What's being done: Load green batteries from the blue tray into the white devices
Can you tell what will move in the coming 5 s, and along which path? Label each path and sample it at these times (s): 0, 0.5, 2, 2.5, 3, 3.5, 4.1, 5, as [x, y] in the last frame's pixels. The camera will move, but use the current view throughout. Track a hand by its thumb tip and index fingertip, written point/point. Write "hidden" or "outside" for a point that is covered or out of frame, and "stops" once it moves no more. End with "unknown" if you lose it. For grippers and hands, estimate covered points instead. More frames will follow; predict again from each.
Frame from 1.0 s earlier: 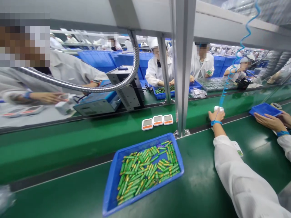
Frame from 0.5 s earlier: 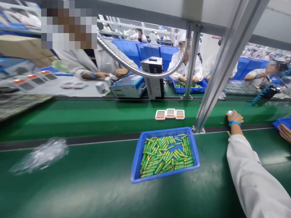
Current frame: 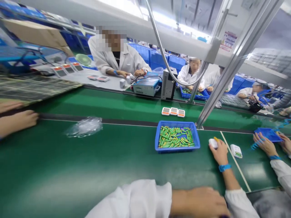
white device: [213, 144] [200, 166] [190, 165] [190, 166] [189, 166] [191, 166] [192, 166] [189, 167]
yellow pry tool: [217, 140] [206, 149] [201, 157] [197, 161] [196, 166] [188, 135] [204, 152] [198, 172]
green battery: hidden hidden hidden hidden hidden hidden [195, 156] [192, 165]
left hand: outside/[224, 215] [199, 187]/[203, 167] [188, 176]/[189, 162] [187, 176]/[189, 161] [188, 175]/[189, 162] [189, 177]/[190, 161] [190, 177]/[190, 161] [188, 176]/[189, 161]
right hand: [210, 142]/[215, 137] [203, 156]/[200, 150] [196, 161]/[196, 159] [195, 162]/[192, 162] [194, 170]/[190, 167] [189, 140]/[187, 138] [198, 154]/[198, 150] [195, 175]/[191, 167]

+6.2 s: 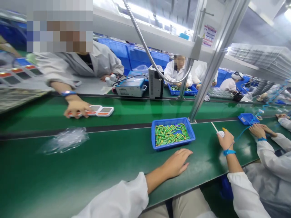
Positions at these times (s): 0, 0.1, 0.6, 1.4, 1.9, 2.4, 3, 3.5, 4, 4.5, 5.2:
yellow pry tool: [224, 130] [210, 126] [177, 127] [174, 128] [175, 128] [175, 128] [173, 123] [173, 125] [168, 128] stops
left hand: [187, 163]/[193, 154] [187, 164]/[193, 155] [189, 165]/[192, 157] [188, 165]/[192, 158] [188, 165]/[192, 158] [189, 166]/[192, 158] [173, 134]/[173, 123] [169, 132]/[171, 123] stops
right hand: [217, 133]/[220, 129] [207, 130]/[207, 125] [179, 129]/[176, 129] [175, 133]/[172, 132] [175, 131]/[174, 131] [175, 132]/[175, 132] [169, 125]/[167, 124] [169, 126]/[167, 128] [169, 126]/[165, 129] [169, 126]/[165, 129] [167, 130]/[165, 130]

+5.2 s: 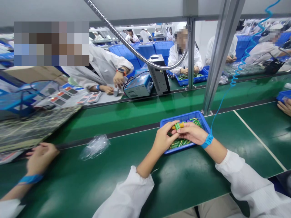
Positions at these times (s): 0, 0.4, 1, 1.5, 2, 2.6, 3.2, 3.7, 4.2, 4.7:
left hand: [180, 131]/[180, 123] [180, 132]/[180, 123] [181, 132]/[181, 121] [180, 132]/[180, 120] [181, 132]/[180, 120] [179, 130]/[179, 120] [177, 129]/[178, 120] [178, 130]/[178, 120] [179, 130]/[178, 119] [174, 126]/[176, 124]
right hand: [176, 131]/[174, 130] [175, 131]/[174, 131] [178, 125]/[175, 127] [178, 125]/[175, 127] [178, 125]/[176, 128] [177, 125]/[175, 127] [175, 128]/[174, 128] [176, 127]/[174, 129] [177, 125]/[175, 128] [174, 130]/[174, 131]

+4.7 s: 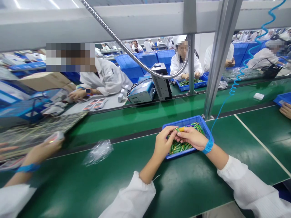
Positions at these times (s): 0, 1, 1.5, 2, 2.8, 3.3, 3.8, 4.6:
white device: [259, 96] [259, 96] [259, 96] [259, 96] [259, 96] [259, 96] [227, 96] [250, 192]
yellow pry tool: [181, 129] [182, 128] [182, 126] [182, 127] [185, 122] [232, 108] [232, 123] [231, 157]
green battery: [177, 130] [177, 130] [178, 129] [177, 130] [176, 129] [177, 130] [177, 130] [219, 168]
green battery: [176, 131] [177, 130] [177, 129] [176, 130] [176, 130] [177, 131] [178, 131] [220, 176]
left hand: [176, 131]/[178, 129] [176, 131]/[177, 129] [177, 130]/[176, 130] [177, 131]/[176, 130] [174, 129]/[174, 129] [176, 131]/[175, 131] [176, 131]/[175, 132] [218, 170]/[216, 169]
right hand: [176, 135]/[175, 136] [177, 134]/[176, 133] [177, 131]/[176, 130] [177, 132]/[176, 130] [186, 126]/[181, 124] [227, 105]/[225, 107] [227, 102]/[231, 98] [219, 164]/[226, 151]

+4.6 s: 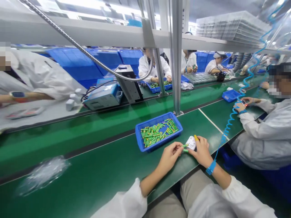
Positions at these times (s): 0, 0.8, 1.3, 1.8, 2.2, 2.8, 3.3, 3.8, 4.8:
white device: [191, 143] [186, 149] [185, 148] [183, 147] [182, 146] [189, 143] [188, 141] [183, 141] [181, 142]
yellow pry tool: [196, 139] [200, 132] [194, 137] [197, 141] [203, 139] [204, 143] [197, 142] [196, 139] [192, 144]
green battery: [186, 146] [196, 140] [193, 142] [194, 144] [193, 143] [193, 142] [193, 144] [190, 142] [188, 142]
green battery: [186, 150] [189, 160] [189, 160] [189, 160] [189, 160] [198, 147] [197, 145] [189, 143] [187, 143]
left hand: [184, 147]/[184, 148] [188, 159]/[193, 151] [189, 158]/[193, 150] [189, 158]/[194, 150] [189, 153]/[192, 148] [195, 153]/[190, 139] [187, 153]/[189, 140] [185, 153]/[186, 140] [185, 152]/[186, 140]
right hand: [189, 147]/[193, 136] [196, 137]/[198, 137] [192, 140]/[190, 140] [197, 144]/[191, 142] [201, 143]/[197, 139] [199, 146]/[198, 146] [199, 147]/[200, 151] [190, 142]/[191, 141] [191, 148]/[186, 146]

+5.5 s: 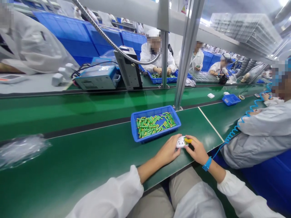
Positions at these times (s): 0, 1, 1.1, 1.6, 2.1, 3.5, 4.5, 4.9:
white device: [182, 142] [182, 142] [181, 142] [181, 142] [181, 142] [181, 142] [182, 143] [211, 121]
yellow pry tool: [188, 140] [189, 137] [188, 137] [184, 135] [183, 137] [189, 142] [187, 139] [216, 121]
right hand: [185, 146]/[183, 140] [187, 142]/[185, 139] [186, 143]/[184, 139] [186, 144]/[184, 140] [187, 144]/[182, 141] [187, 146]/[183, 142] [184, 149]/[182, 137] [209, 124]/[212, 119]

